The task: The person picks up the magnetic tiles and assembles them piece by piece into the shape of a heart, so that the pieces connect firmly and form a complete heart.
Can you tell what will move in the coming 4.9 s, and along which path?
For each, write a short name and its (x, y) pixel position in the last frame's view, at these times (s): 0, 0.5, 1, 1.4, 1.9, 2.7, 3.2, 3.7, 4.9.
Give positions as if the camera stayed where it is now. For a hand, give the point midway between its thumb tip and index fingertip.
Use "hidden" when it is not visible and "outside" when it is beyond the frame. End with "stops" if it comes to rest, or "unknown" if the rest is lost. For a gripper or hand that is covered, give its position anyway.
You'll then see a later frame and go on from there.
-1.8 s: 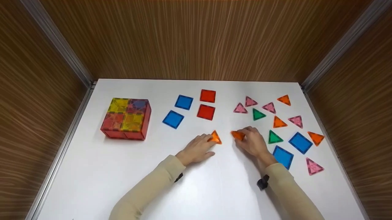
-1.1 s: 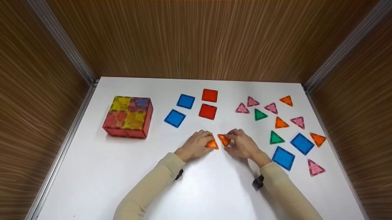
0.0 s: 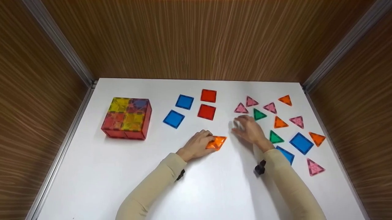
orange triangle tile: (212, 145) (207, 145) (205, 144) (205, 144) (205, 144) (200, 143) (185, 139) (175, 135) (175, 134)
orange triangle tile: (219, 141) (215, 141) (212, 140) (212, 141) (212, 140) (207, 139) (193, 138) (183, 134) (183, 134)
pink triangle tile: (241, 109) (238, 110) (233, 129) (231, 133) (219, 145) (215, 144) (200, 139) (191, 135) (192, 135)
left hand: (219, 143) (214, 143) (212, 143) (212, 143) (212, 143) (208, 140) (192, 137) (181, 133) (180, 133)
right hand: (237, 123) (239, 115) (234, 134) (231, 133) (220, 144) (216, 141) (202, 137) (192, 134) (261, 132)

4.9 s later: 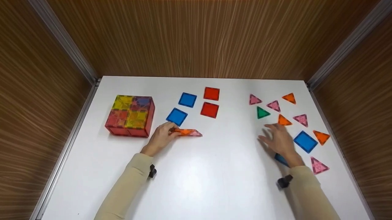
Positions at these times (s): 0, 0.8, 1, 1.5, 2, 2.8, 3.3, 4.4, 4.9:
green triangle tile: hidden (274, 136) (258, 137) (207, 151) (189, 154) stops
green triangle tile: (262, 113) (262, 113) (262, 113) (262, 113) (262, 113) (262, 113) (261, 113) (245, 120) (222, 144)
right hand: (264, 130) (272, 134) (258, 137) (208, 152) (190, 155) (235, 127) (263, 114) (247, 122) (225, 144)

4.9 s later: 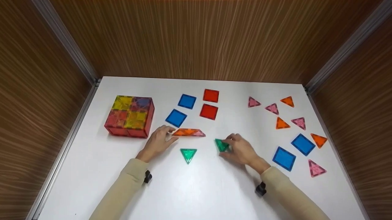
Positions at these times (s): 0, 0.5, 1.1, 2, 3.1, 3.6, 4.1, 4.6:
green triangle tile: (221, 145) (209, 155) (201, 155) stops
orange triangle tile: (281, 124) (281, 124) (281, 124) (280, 124) (253, 135) (217, 148) (209, 150) (208, 151)
left hand: (180, 133) (190, 152) (198, 154) (203, 154) (202, 155) (202, 156) (202, 156) (199, 155)
right hand: (224, 146) (212, 156) (206, 155) (276, 121) (252, 134) (217, 149) (210, 152) (212, 154)

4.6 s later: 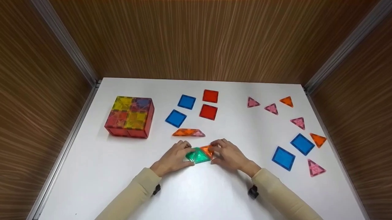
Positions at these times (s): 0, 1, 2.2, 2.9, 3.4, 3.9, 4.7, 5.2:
green triangle tile: (192, 156) (186, 150) (180, 142) stops
green triangle tile: (200, 156) (195, 149) (188, 142) stops
orange triangle tile: (208, 151) (205, 147) (196, 143) stops
pink triangle tile: (315, 169) (315, 169) (315, 169) (315, 169) (313, 166) (314, 169) (293, 158) (227, 158)
left hand: (199, 155) (191, 150) (180, 141) stops
right hand: (212, 154) (210, 148) (203, 142) (257, 138) (305, 156) (313, 166) (294, 156) (228, 157)

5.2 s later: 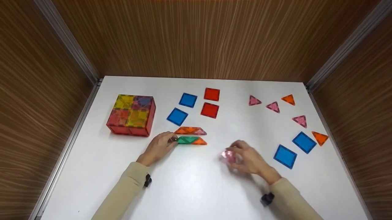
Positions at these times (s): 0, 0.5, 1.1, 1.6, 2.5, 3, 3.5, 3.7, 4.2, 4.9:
pink triangle tile: (228, 156) (190, 163) (184, 162) stops
pink triangle tile: (273, 107) (273, 107) (273, 107) (273, 107) (273, 106) (270, 112) (268, 115) (266, 115) (261, 121) (234, 141)
left hand: (181, 140) (180, 141) (181, 140) (178, 143) (191, 158) stops
right hand: (230, 155) (194, 163) (187, 162) (223, 145) (271, 112) (270, 118) (269, 116) (266, 114) (259, 122) (233, 142)

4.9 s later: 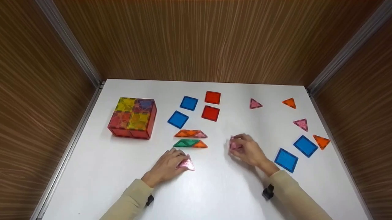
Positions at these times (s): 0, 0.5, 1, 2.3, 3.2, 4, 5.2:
pink triangle tile: (187, 164) (190, 164) (193, 165) stops
pink triangle tile: (234, 144) (209, 159) (201, 162) stops
pink triangle tile: (255, 105) (255, 105) (255, 105) (255, 104) (253, 110) (247, 126) (216, 166)
right hand: (233, 145) (209, 161) (202, 164) (253, 112) (254, 113) (248, 129) (218, 165)

